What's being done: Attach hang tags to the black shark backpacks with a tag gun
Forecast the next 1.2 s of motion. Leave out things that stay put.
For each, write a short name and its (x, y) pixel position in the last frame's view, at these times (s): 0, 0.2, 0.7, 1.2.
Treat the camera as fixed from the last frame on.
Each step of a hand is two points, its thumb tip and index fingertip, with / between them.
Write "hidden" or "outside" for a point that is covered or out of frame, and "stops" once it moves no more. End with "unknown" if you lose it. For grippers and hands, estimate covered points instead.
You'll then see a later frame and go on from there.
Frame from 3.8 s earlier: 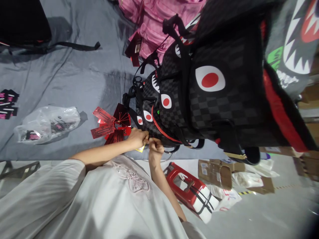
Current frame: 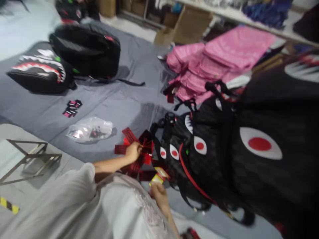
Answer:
red and yellow hang tag set: (147, 157) (147, 165) (143, 177) (151, 186)

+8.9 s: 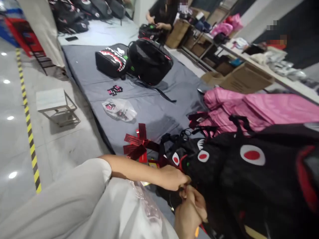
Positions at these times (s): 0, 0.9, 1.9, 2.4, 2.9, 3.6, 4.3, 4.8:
red and yellow hang tag set: hidden (177, 189) (173, 165) stops
red and yellow hang tag set: hidden hidden (139, 143) (137, 146) (143, 141) (183, 127) (224, 164) (224, 165)
left hand: (182, 186)/(183, 185) (179, 183)/(180, 186) (151, 136)/(151, 135) (153, 137)/(150, 138) (157, 137)/(157, 136) (213, 155)/(213, 158) (233, 179)/(234, 184) (233, 169)/(234, 163)

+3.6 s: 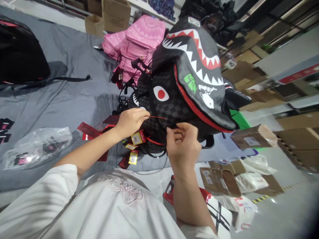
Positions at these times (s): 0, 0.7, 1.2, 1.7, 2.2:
red and yellow hang tag set: (114, 121) (157, 126) (159, 140) (164, 122) (162, 125)
left hand: (147, 117)/(149, 118) (166, 125)/(168, 126) (162, 123)/(159, 117) (167, 124)/(174, 124) (167, 128)/(168, 129)
right hand: (169, 129)/(178, 123) (184, 133)/(183, 133) (195, 128)/(198, 128) (182, 132)/(178, 133) (177, 130)/(174, 134)

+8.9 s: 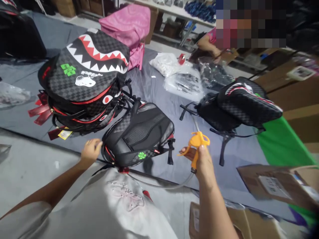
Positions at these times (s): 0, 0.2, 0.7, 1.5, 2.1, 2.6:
black checkered shark backpack: (140, 135) (140, 135) (146, 137) (147, 138) (153, 136) (156, 136)
orange gun tool with hose: (197, 142) (180, 131) (160, 131) (186, 141) (203, 149) (193, 161)
left hand: (111, 139)/(108, 133) (127, 136)/(122, 124) (120, 136)/(128, 147) (152, 166)/(154, 149) (156, 150)/(153, 143) (144, 143)/(141, 137)
right hand: (198, 144)/(190, 143) (181, 131)/(175, 133) (159, 136)/(159, 139) (185, 140)/(188, 145) (202, 157)/(200, 159) (194, 167)/(193, 168)

